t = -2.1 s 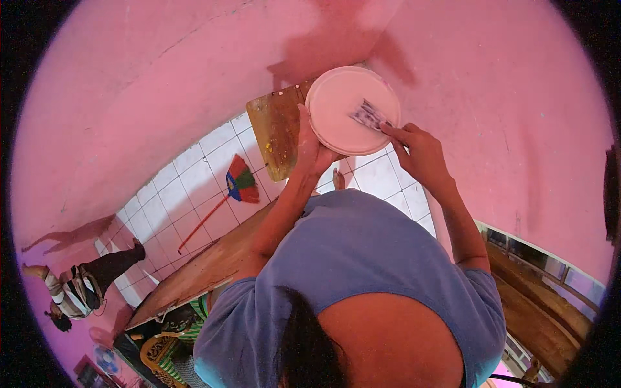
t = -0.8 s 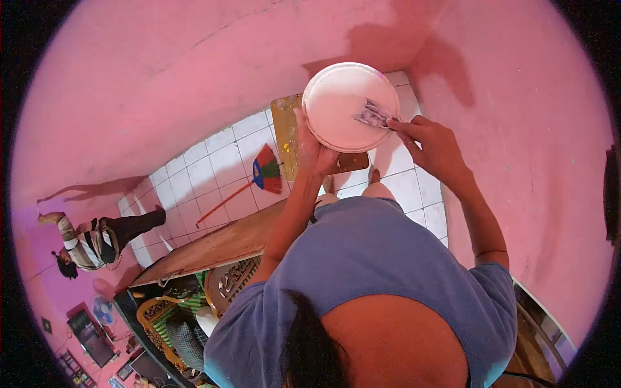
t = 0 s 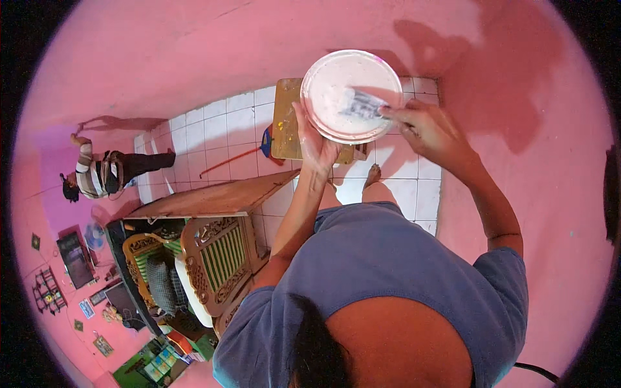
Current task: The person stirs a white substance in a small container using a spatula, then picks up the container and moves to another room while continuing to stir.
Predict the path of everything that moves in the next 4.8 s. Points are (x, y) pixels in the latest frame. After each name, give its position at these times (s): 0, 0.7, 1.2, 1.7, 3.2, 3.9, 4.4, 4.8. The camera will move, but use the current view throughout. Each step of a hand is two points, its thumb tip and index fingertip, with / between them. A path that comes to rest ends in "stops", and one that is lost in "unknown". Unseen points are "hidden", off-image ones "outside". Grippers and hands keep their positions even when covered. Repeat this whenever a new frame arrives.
round white plastic container: (351, 96) (350, 91) (358, 89) (373, 84) (299, 96) (287, 91) (315, 95) (334, 99)
metal spatula with dark handle: (379, 110) (381, 106) (405, 97) (408, 91) (348, 88) (324, 93) (338, 98) (360, 98)
left hand: (291, 104)/(319, 86) (294, 105)/(317, 84) (300, 98)/(326, 80) (313, 89)/(347, 70) (260, 124)/(284, 89) (244, 111)/(270, 86) (267, 113)/(292, 89) (282, 114)/(307, 91)
right hand: (402, 124)/(386, 109) (406, 113)/(389, 100) (427, 109)/(411, 95) (422, 100)/(410, 89) (369, 93)/(353, 82) (346, 98)/(329, 87) (366, 105)/(344, 94) (387, 114)/(369, 99)

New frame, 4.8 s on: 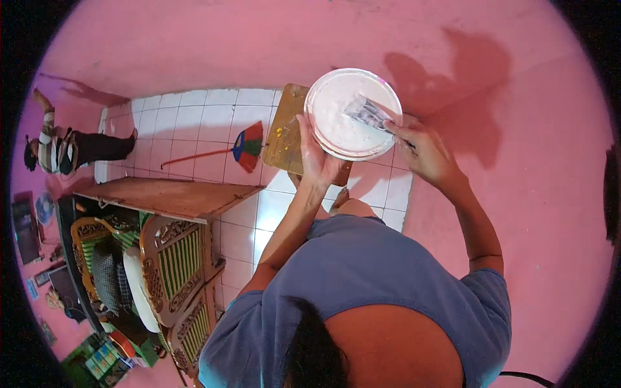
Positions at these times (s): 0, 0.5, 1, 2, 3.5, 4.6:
round white plastic container: (353, 114) (357, 102) (347, 103) (360, 127) (377, 143) (384, 146)
metal spatula with dark handle: (380, 120) (373, 104) (355, 112) (385, 142) (397, 157) (398, 139)
left hand: (297, 115)/(326, 100) (304, 100)/(336, 89) (298, 95)/(330, 89) (310, 119)/(339, 109) (327, 128)/(357, 121) (333, 130)/(367, 124)
right hand: (402, 140)/(389, 123) (385, 129)/(379, 109) (366, 137)/(360, 118) (399, 159)/(390, 140) (410, 173)/(401, 156) (410, 158)/(402, 142)

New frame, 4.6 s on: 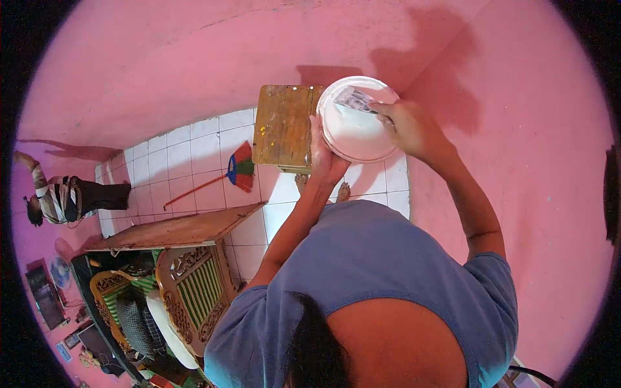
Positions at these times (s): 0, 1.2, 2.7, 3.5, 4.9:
round white plastic container: (360, 118) (353, 114) (346, 109) (355, 113) (350, 112)
metal spatula with dark handle: (369, 105) (371, 119) (414, 108) (388, 115) (392, 122)
left hand: (308, 117)/(338, 104) (306, 112)/(333, 99) (294, 112)/(316, 96) (303, 113)/(328, 99) (303, 119)/(326, 102)
right hand: (386, 119)/(374, 107) (388, 124)/(372, 115) (434, 115)/(422, 103) (406, 126)/(391, 113) (410, 136)/(400, 121)

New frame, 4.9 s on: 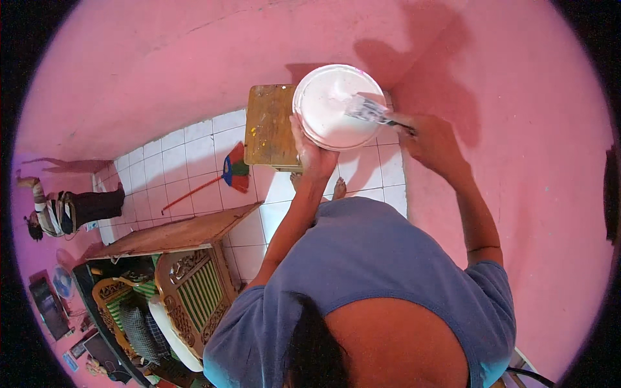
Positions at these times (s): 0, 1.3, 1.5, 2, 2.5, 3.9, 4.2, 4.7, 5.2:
round white plastic container: (340, 108) (348, 117) (350, 116) (346, 117) (342, 118) (342, 119) (338, 120) (331, 122) (343, 121)
metal spatula with dark handle: (381, 116) (403, 104) (400, 110) (413, 109) (410, 107) (367, 112) (373, 123) (363, 117) (353, 114)
right hand: (401, 130)/(390, 115) (427, 107)/(411, 93) (426, 112)/(413, 99) (439, 111)/(422, 99) (434, 111)/(422, 101) (387, 119)/(372, 107) (388, 130)/(376, 119) (377, 127)/(367, 114) (374, 125)/(364, 113)

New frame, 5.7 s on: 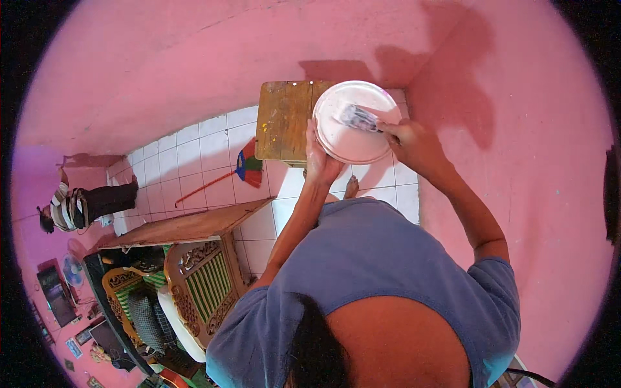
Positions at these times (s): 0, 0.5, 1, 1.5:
metal spatula with dark handle: (373, 123) (377, 127) (385, 124) (373, 131)

